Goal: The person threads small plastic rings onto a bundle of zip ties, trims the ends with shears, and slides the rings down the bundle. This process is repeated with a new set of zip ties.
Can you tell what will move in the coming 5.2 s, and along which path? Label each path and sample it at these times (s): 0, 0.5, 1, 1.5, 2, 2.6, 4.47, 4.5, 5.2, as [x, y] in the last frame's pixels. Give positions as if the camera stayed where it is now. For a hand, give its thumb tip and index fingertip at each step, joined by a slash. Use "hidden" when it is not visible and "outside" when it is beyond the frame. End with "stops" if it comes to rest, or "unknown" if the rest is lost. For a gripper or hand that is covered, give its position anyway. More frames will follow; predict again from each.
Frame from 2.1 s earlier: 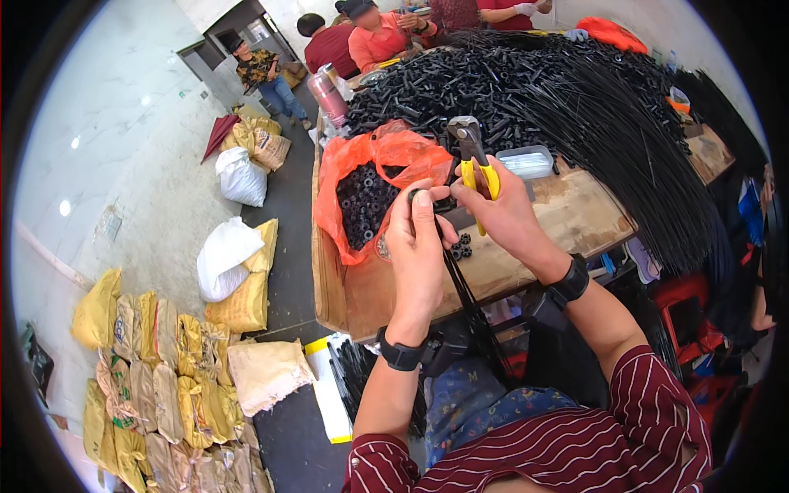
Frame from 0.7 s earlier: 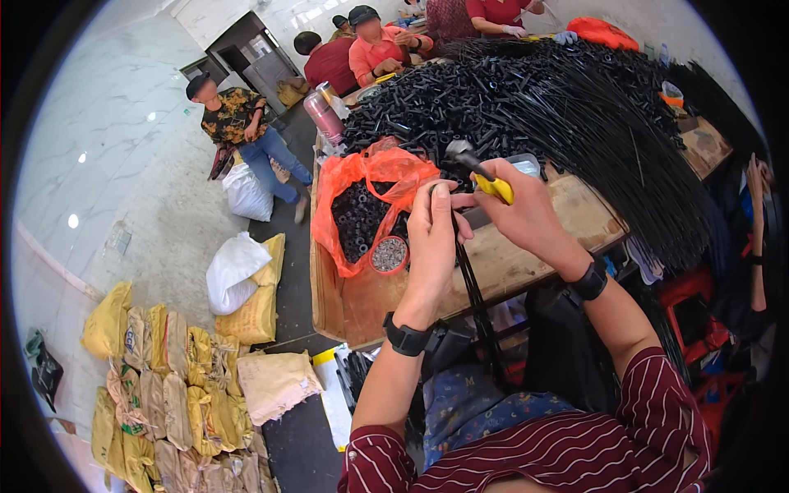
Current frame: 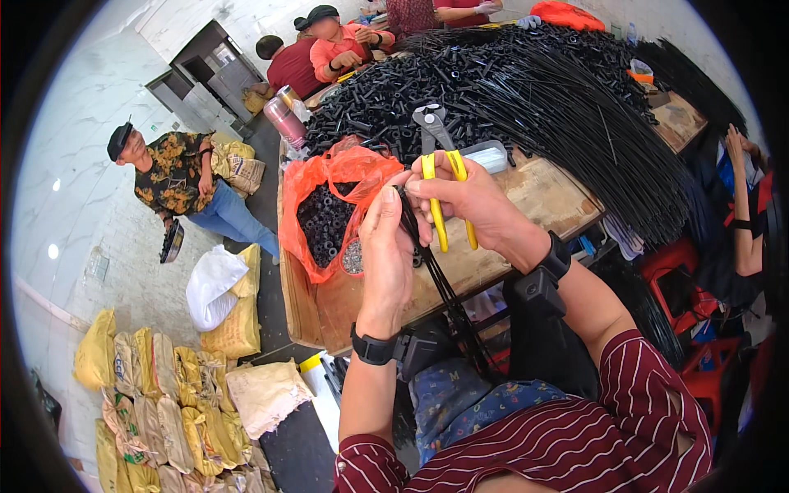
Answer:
yellow-handled cutting pliers: [441, 160] [442, 160] [444, 163] [444, 164] [442, 166] [441, 164] [458, 213] [458, 213] [452, 210]
bundle of black rods with end ring: [445, 290] [445, 290] [446, 294] [446, 296] [446, 295] [441, 298] [431, 298] stops
left hand: [387, 189]/[412, 171] [389, 188]/[416, 172] [386, 189]/[416, 173] [388, 191]/[416, 174] [385, 191]/[414, 175] [387, 194]/[416, 176] [375, 196]/[406, 192] [377, 196]/[408, 192] [380, 198]/[411, 197]
right hand: [414, 185]/[411, 174] [417, 186]/[411, 178] [418, 187]/[408, 182] [419, 190]/[408, 182] [417, 190]/[406, 184] [418, 199]/[412, 180] [446, 218]/[451, 231] [446, 218]/[450, 232] [455, 221]/[453, 198]

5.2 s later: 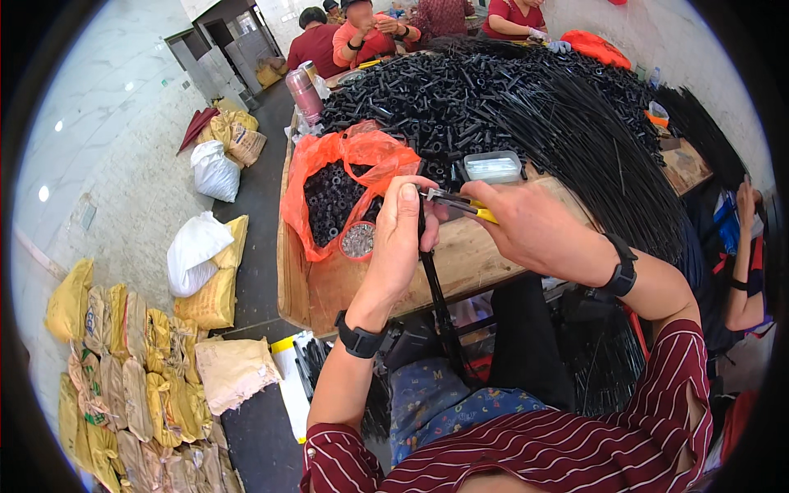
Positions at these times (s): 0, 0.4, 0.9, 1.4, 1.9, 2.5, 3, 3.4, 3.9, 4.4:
yellow-handled cutting pliers: [473, 207] [475, 217] [479, 208] [476, 212] [476, 207] [473, 210] [471, 210] [475, 210] [516, 220] [535, 217]
bundle of black rods with end ring: [436, 293] [437, 294] [438, 297] [437, 294] [436, 295] [439, 294] [435, 296] [440, 294] [449, 282] [209, 389]
left hand: [408, 181]/[435, 188] [409, 185]/[433, 190] [412, 186]/[433, 189] [398, 180]/[433, 184] [403, 181]/[429, 182] [392, 181]/[426, 188] [393, 183]/[423, 192] [392, 182]/[429, 188] [469, 306]/[467, 305] [215, 372]/[239, 367]
right hand: [475, 218]/[476, 196] [462, 221]/[477, 242] [479, 228]/[477, 220] [461, 216]/[477, 238] [461, 213]/[467, 222] [458, 219]/[463, 230] [459, 219]/[477, 229] [464, 223]/[472, 233] [512, 229]/[515, 214] [522, 224]/[529, 206]

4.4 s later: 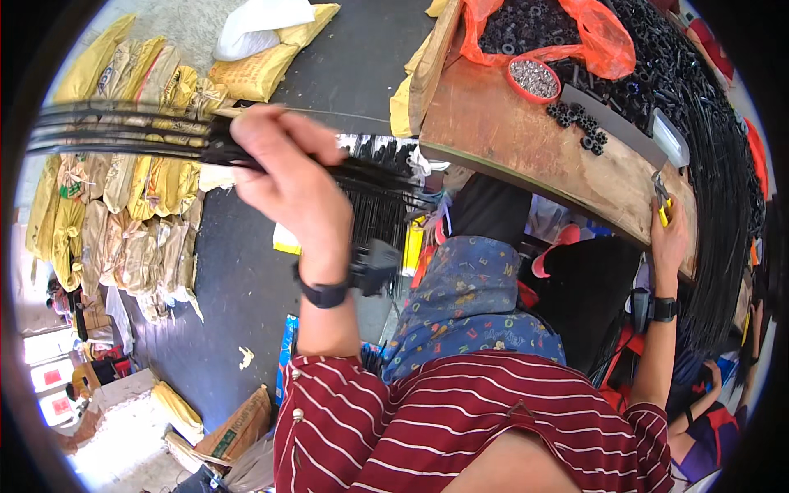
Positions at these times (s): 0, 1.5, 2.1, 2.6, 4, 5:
yellow-handled cutting pliers: [663, 207] [679, 213] stops
bundle of loose black rods: hidden hidden hidden [705, 216] [745, 209] [753, 174]
left hand: [252, 114]/[297, 121] [460, 219]/[457, 208] [485, 234]/[484, 219] [490, 247]/[492, 232] [601, 318]/[606, 307] unknown
right hand: [657, 203]/[670, 196] [686, 211]/[696, 203] [699, 206]/[699, 209] [707, 210]/[701, 215] [740, 204]/[730, 217] [746, 169]/[731, 171]

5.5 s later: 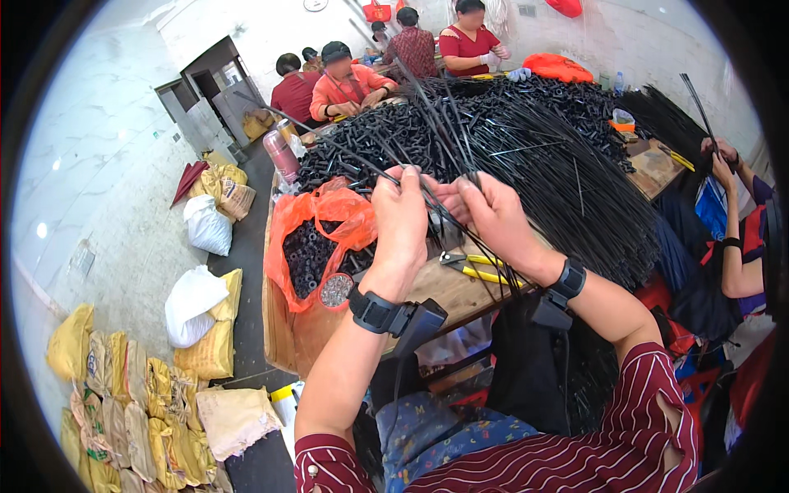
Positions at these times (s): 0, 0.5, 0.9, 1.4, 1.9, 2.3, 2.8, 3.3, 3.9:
bundle of loose black rods: [438, 197] [407, 208] [413, 216] [416, 224] [397, 222] [405, 223] [422, 269] [403, 271] [436, 316]
left hand: [408, 164]/[417, 165] [403, 172]/[418, 176] [399, 172]/[417, 176] [419, 171]/[403, 174] [395, 173]/[403, 175] [404, 183]/[424, 180] [418, 224]/[446, 232] [438, 307]/[452, 309] [452, 348]/[460, 344]
right hand: [458, 183]/[450, 196] [504, 137]/[493, 140] [472, 160]/[461, 173] [440, 206]/[438, 226] [492, 133]/[493, 130] [481, 186]/[481, 162] [425, 239]/[413, 239] [422, 223]/[409, 216] [455, 205]/[456, 206]

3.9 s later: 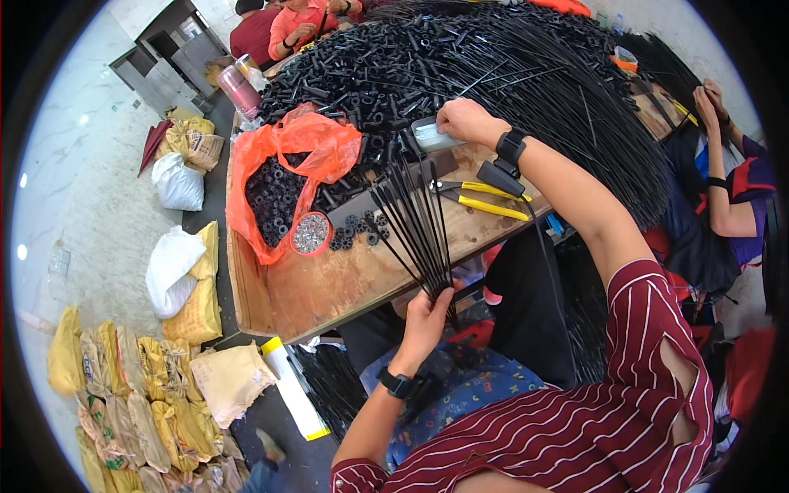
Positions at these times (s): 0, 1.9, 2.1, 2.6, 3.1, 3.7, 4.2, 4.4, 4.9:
left hand: [448, 289]/[456, 283] [457, 292]/[433, 236] [456, 291]/[432, 234] [455, 302]/[437, 244] [458, 300]/[428, 238] stops
right hand: [442, 125]/[444, 127] [428, 154]/[428, 155] [428, 154]/[428, 155] [429, 154]/[429, 155] [422, 153]/[422, 154] [426, 154]/[426, 155] [421, 159]/[422, 158] stops

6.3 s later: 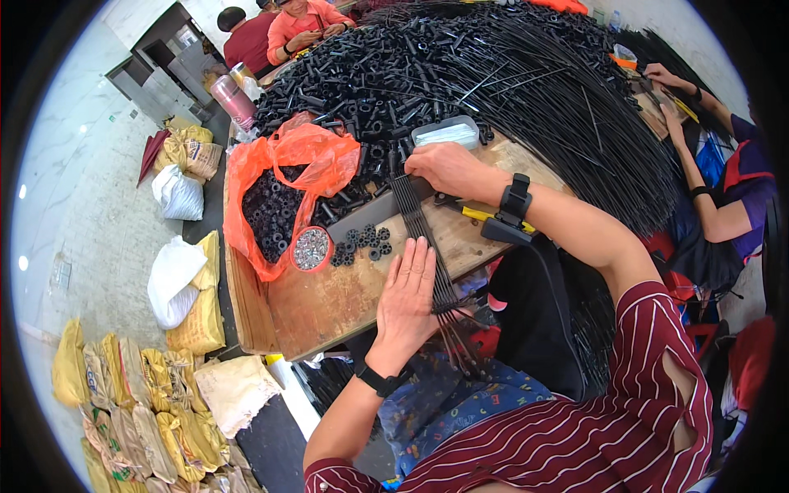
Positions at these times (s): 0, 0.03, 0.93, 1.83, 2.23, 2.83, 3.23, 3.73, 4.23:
thin metal wire: hidden hidden hidden hidden [433, 129] [415, 172] [402, 178] [392, 183] [393, 185]
right hand: [418, 172]/[414, 172] [418, 173]/[414, 173] [427, 168]/[426, 169] [453, 134]/[457, 136] [453, 129]/[453, 130] [437, 162]/[435, 162] [426, 168]/[422, 168] [423, 170]/[418, 171] [420, 169]/[415, 168]

